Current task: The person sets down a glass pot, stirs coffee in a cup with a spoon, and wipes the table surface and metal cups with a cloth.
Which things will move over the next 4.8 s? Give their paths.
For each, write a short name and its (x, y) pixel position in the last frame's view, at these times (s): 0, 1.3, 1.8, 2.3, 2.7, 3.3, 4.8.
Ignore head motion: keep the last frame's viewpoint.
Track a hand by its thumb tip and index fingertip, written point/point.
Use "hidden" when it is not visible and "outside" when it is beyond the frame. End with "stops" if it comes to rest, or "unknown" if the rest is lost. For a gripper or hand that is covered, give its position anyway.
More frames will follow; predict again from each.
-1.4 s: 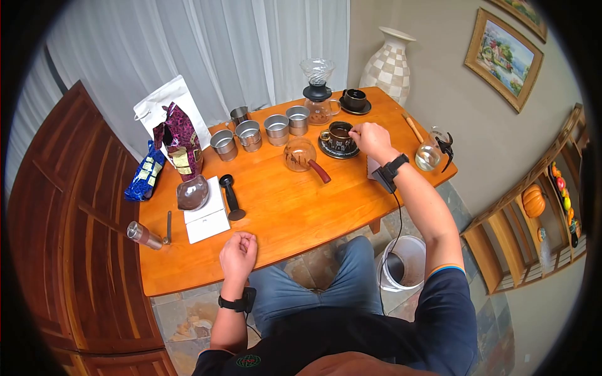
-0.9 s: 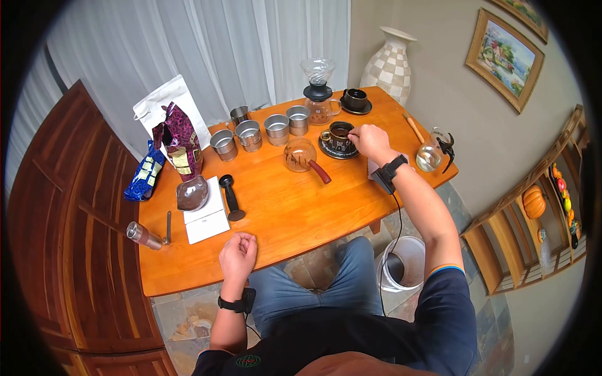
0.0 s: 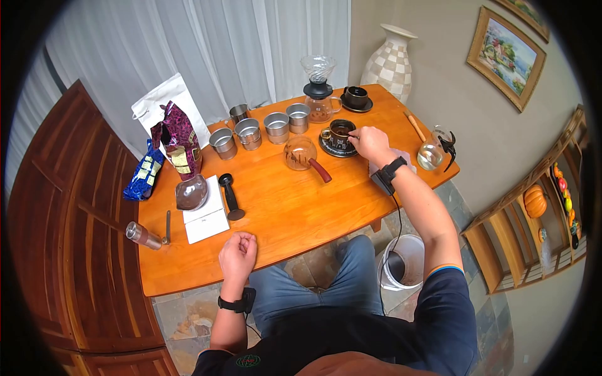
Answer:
right hand: (351, 139)/(352, 136) (353, 131)/(357, 133) (351, 129)/(353, 130) (347, 133)/(349, 133) (359, 129)/(362, 130) (350, 126)/(351, 125) (357, 127)/(360, 126)

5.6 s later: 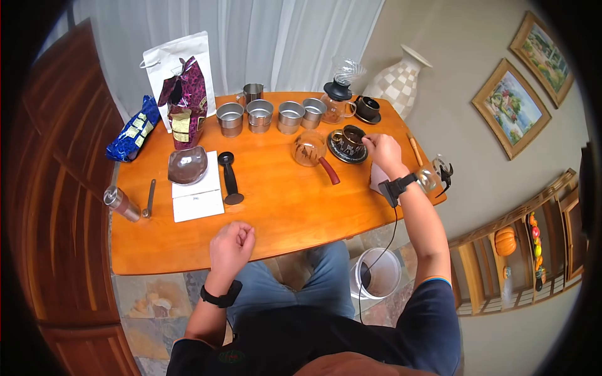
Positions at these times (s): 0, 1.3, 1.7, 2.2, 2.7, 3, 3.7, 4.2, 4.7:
small dark stirring spoon: (360, 138) hidden hidden hidden hidden hidden (370, 158) hidden hidden
pink cleaning cloth: (380, 177) (380, 177) (380, 177) (380, 177) (385, 179) (382, 182) (321, 202) (288, 210) (278, 216)
left hand: (251, 231)/(247, 232) (252, 229)/(248, 231) (247, 224)/(242, 226) (244, 222)/(239, 224) (244, 221)/(239, 223) (246, 221)/(241, 224) (250, 229)/(245, 229) (271, 225)/(266, 222) (307, 198)/(305, 183)
right hand: (365, 140)/(366, 140) (434, 268)/(446, 250) (467, 327)/(475, 323) (485, 301)/(497, 294) (380, 210)/(391, 195) (372, 214)/(385, 198) (306, 257)/(317, 236) (328, 225)/(328, 218) (337, 217)/(334, 212)

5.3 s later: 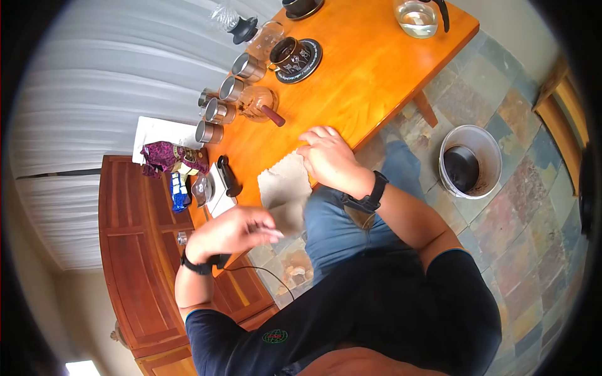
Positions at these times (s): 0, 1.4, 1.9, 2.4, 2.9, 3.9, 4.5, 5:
pink cleaning cloth: (284, 193) (292, 190) (292, 189) (292, 186) (333, 137) (376, 30) outside outside
left hand: (274, 240)/(271, 232) (271, 192)/(264, 186) (263, 190)/(253, 180) (280, 206)/(273, 196) (265, 194)/(261, 191) (271, 207)/(267, 207) (278, 210)/(271, 204) (290, 213)/(280, 214)
right hand: (305, 158)/(304, 154) (304, 164)/(299, 156) (303, 165)/(298, 156) (297, 174)/(291, 167) (325, 163)/(319, 149) (359, 43)/(352, 38) (332, 15)/(334, 13) outside

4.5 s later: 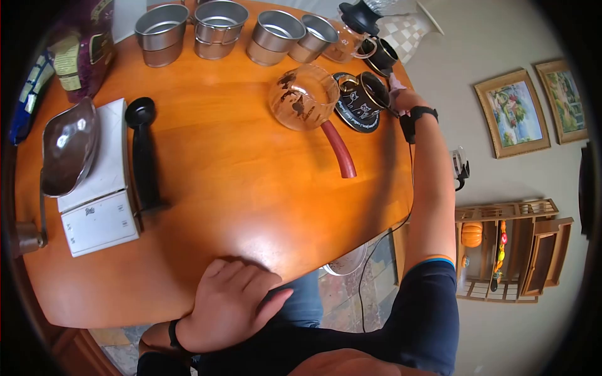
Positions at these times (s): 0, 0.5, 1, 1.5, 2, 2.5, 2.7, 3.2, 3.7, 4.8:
pink cleaning cloth: (397, 88) (397, 85) (395, 72) (392, 58) (389, 45) (390, 61) (390, 69) (390, 89) (392, 138) (398, 181)
left hand: (284, 295)/(274, 283) (281, 294)/(268, 295) (263, 282)/(248, 295) (251, 268)/(239, 266) (250, 255)/(239, 262) (267, 266)/(257, 284) (275, 260)/(271, 276) (283, 274)/(268, 286) (285, 285)/(265, 289) (288, 275)/(268, 287)
right hand: (398, 103)/(394, 99) (401, 82)/(399, 85) (397, 65)/(400, 69) (391, 49)/(394, 63) (386, 42)/(393, 60) (386, 46)/(390, 59) (390, 60)/(391, 63) (393, 73)/(392, 87) (391, 144)/(392, 131) (386, 183)/(389, 161)

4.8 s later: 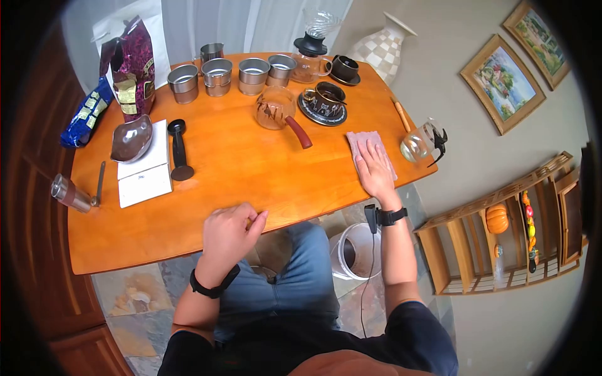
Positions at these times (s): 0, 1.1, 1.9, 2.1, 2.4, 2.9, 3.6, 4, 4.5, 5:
pink cleaning cloth: (371, 157) (261, 187) (240, 166) (232, 152) (229, 139) (224, 128) (246, 124) (293, 145) (262, 147) (230, 124)
glass pot with red handle: (275, 107) (275, 107) (275, 107) (275, 107) (275, 107) (276, 108) (371, 131) (366, 132) stops
left hand: (264, 213)/(250, 223) (280, 215)/(255, 174) (262, 165)/(233, 146) (256, 151)/(229, 130) (252, 140)/(228, 119) (247, 126)/(225, 108) (272, 127)/(250, 102) (313, 153)/(300, 121) (282, 155)/(268, 121) (248, 128)/(221, 102)
right hand: (358, 160)/(360, 144) (310, 185)/(305, 179) (306, 185)/(312, 187) (323, 167)/(317, 162) (314, 136)/(298, 146) (292, 127)/(282, 140) (391, 156)/(376, 158) (386, 155)/(371, 158) stops

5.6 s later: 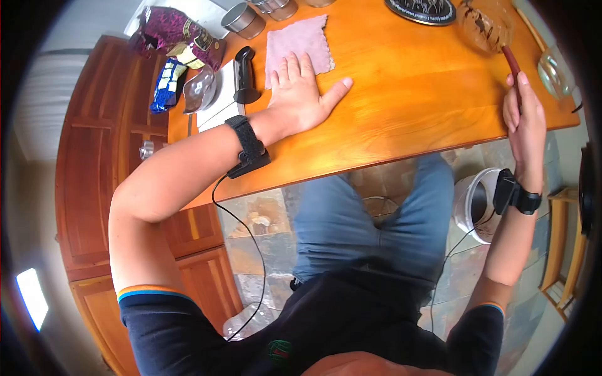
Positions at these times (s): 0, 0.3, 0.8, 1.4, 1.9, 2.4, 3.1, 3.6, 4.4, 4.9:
pink cleaning cloth: (299, 51) (287, 53) (277, 61) (289, 104) (275, 110) (280, 105) (272, 131) (200, 177) (181, 189) (186, 182)
glass pot with red handle: (484, 24) (477, 18) outside (335, 8) (330, 11) stops
left hand: (347, 84)/(298, 53) (354, 86)/(300, 56) (349, 100)/(306, 73) (352, 181)/(316, 129) (274, 138)/(267, 120) (281, 143)/(273, 130) (255, 153)/(251, 151) (215, 200)/(199, 180) (177, 192)/(168, 183) (187, 191)/(176, 175)
right hand: (522, 75)/(503, 76) (516, 69)/(500, 77) (396, 8)/(393, 32) (367, 15)/(366, 37) (370, 36)/(380, 31) (303, 117)/(292, 84) (297, 171)/(296, 138) (218, 210)/(208, 188) (229, 176)/(234, 174) (228, 178)/(232, 173)

